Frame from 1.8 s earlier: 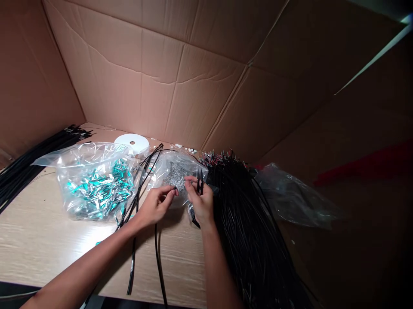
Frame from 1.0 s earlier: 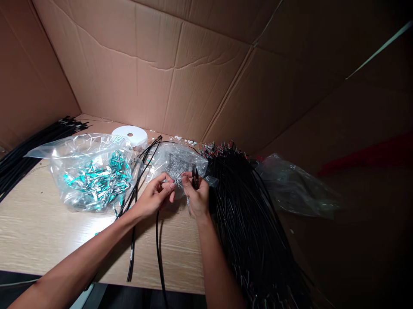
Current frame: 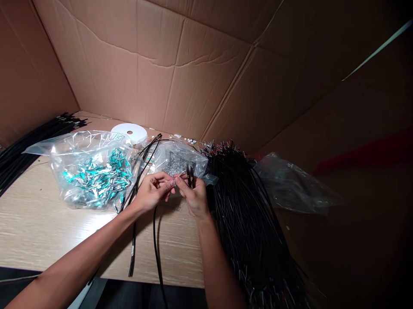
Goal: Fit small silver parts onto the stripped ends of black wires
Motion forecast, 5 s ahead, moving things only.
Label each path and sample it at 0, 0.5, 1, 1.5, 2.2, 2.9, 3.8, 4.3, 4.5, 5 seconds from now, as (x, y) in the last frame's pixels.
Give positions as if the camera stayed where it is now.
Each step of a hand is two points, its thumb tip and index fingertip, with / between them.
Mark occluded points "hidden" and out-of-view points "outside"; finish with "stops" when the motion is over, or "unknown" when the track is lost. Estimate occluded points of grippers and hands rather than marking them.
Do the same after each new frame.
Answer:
small black snips: (191, 178) (186, 183) (188, 184) (185, 180) (191, 182) (185, 181) (187, 179) (183, 179) (184, 183) (189, 180)
black wire: (156, 240) (155, 238) (154, 238) (144, 241) (146, 243) (147, 242) (147, 239) (140, 238) (140, 241) (141, 242)
left hand: (180, 182)/(175, 186) (175, 176)/(172, 182) (177, 179)/(173, 185) (173, 176)/(171, 181) (174, 179)/(172, 182) (168, 179)/(169, 185) (171, 178)/(170, 186) stops
right hand: (176, 177)/(175, 178) (175, 179)/(176, 175) (178, 179)/(179, 178) (177, 179)/(178, 179) (182, 174)/(181, 185) (178, 178)/(180, 183) (180, 176)/(181, 185) (176, 178)/(176, 184) (176, 179)/(176, 188) (181, 176)/(183, 186)

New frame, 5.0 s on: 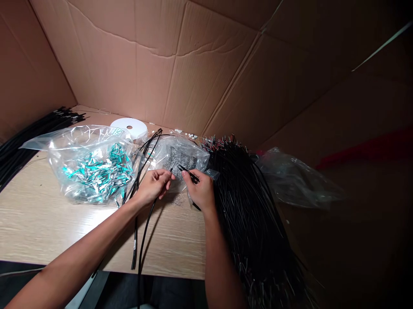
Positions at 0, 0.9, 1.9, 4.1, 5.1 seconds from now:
left hand: (176, 172)/(175, 179) (171, 176)/(170, 185) (167, 178)/(168, 179) (165, 179)/(170, 176) (182, 180)/(174, 192)

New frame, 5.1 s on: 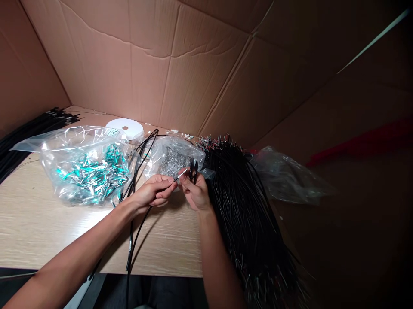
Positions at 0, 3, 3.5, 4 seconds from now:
left hand: (177, 179)/(170, 191) (177, 178)/(176, 184) (174, 176)/(177, 168) (174, 174)/(171, 177)

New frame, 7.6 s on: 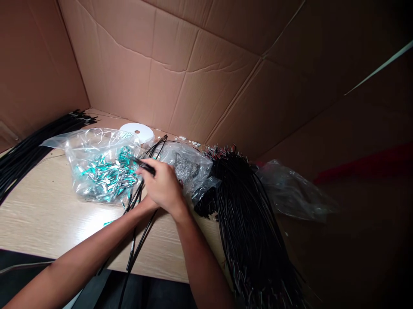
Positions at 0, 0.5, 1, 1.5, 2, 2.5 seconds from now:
small black snips: (145, 166) (191, 183) (209, 172) (244, 185) (190, 253) (237, 279)
black wire: hidden (147, 231) (165, 222) (178, 181) (176, 172) (204, 192)
right hand: (138, 169)/(131, 161) (180, 177)/(181, 182) (200, 163)/(197, 170) (239, 173)/(241, 166) (181, 248)/(179, 243) (228, 267)/(224, 254)

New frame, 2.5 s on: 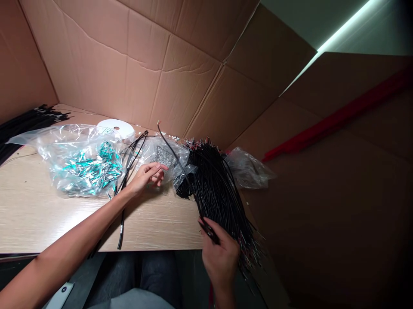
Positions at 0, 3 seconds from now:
left hand: (162, 164)/(168, 170) (169, 223)/(169, 231)
right hand: (203, 225)/(201, 217) (249, 185)/(225, 185)

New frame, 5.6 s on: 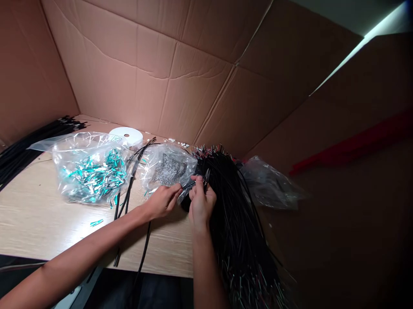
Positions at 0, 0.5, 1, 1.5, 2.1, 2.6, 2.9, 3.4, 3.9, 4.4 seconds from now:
small black snips: (206, 180) (208, 173) (214, 174) (224, 171) (201, 171) (186, 172) (186, 169) (171, 177) (186, 170) (192, 173)
black wire: (148, 238) (144, 237) (139, 241) (137, 239) (135, 231) (140, 225) (142, 222) (144, 228) (149, 223) (147, 223)
left hand: (181, 192)/(177, 199) (178, 193)/(178, 199) (177, 196)/(181, 199) (174, 196)/(176, 199) (169, 180)/(168, 187) (171, 176)/(170, 180) (171, 178)/(170, 181) (169, 172)/(167, 181) (173, 176)/(172, 184) (173, 176)/(172, 183)
right hand: (200, 173)/(191, 178) (198, 167)/(193, 172) (202, 169)/(198, 172) (222, 159)/(216, 169) (216, 202)/(209, 211) (181, 168)/(181, 162) (180, 165)/(179, 162) (166, 173)/(166, 173) (175, 168)/(178, 175) (179, 167)/(182, 169)

